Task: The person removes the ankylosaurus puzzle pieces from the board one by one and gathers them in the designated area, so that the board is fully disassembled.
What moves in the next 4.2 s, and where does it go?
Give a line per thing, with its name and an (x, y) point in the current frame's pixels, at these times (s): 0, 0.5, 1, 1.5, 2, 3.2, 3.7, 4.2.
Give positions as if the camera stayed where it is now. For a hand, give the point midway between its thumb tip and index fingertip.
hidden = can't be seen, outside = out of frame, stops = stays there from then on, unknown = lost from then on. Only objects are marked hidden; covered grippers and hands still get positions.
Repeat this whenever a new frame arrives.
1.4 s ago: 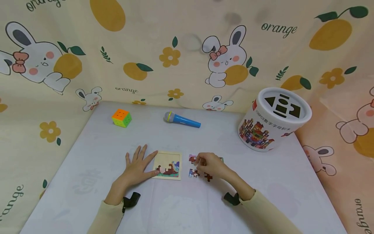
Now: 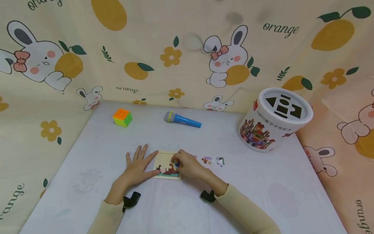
blue and yellow puzzle piece: (176, 165) (176, 165) (177, 165) (176, 165) (180, 162) (223, 174) stops
right hand: (177, 166) (177, 166) (179, 167) (179, 164) (186, 159) (227, 171) stops

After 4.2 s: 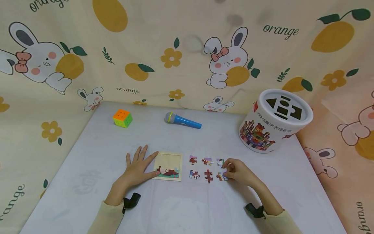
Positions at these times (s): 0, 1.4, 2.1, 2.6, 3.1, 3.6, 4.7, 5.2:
teal and pink corner puzzle piece: (160, 172) (160, 172) (159, 172) (159, 172) (159, 172) (159, 172) (159, 174) (170, 183)
right hand: (226, 171) (166, 168) (162, 170) (162, 170) (163, 171) (164, 171) (164, 171) (175, 179)

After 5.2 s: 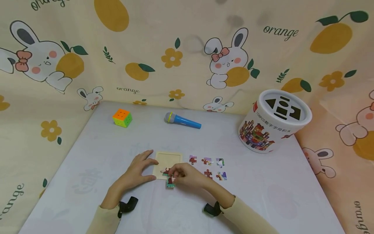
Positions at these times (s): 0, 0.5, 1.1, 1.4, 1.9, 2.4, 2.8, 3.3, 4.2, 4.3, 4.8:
teal and pink corner puzzle piece: (170, 183) (190, 191) stops
right hand: (175, 178) (193, 187) (196, 187) (197, 187) (192, 182) (170, 171) (167, 173) (167, 174) (170, 172) stops

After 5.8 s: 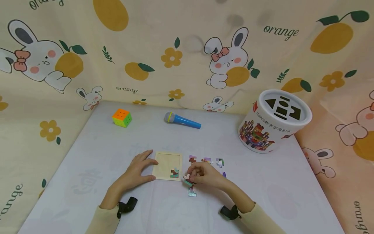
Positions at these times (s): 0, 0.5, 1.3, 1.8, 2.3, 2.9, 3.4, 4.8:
brown and green edge puzzle piece: (188, 181) (205, 188) (209, 191) stops
right hand: (192, 177) (209, 184) (213, 189) (213, 188) (214, 188) (198, 176) (179, 167) (175, 170)

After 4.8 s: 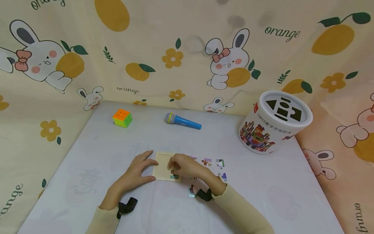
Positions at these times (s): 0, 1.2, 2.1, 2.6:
teal and brown corner puzzle piece: (174, 174) (194, 174) (227, 194) hidden
right hand: (175, 171) (197, 174) (227, 193) unknown

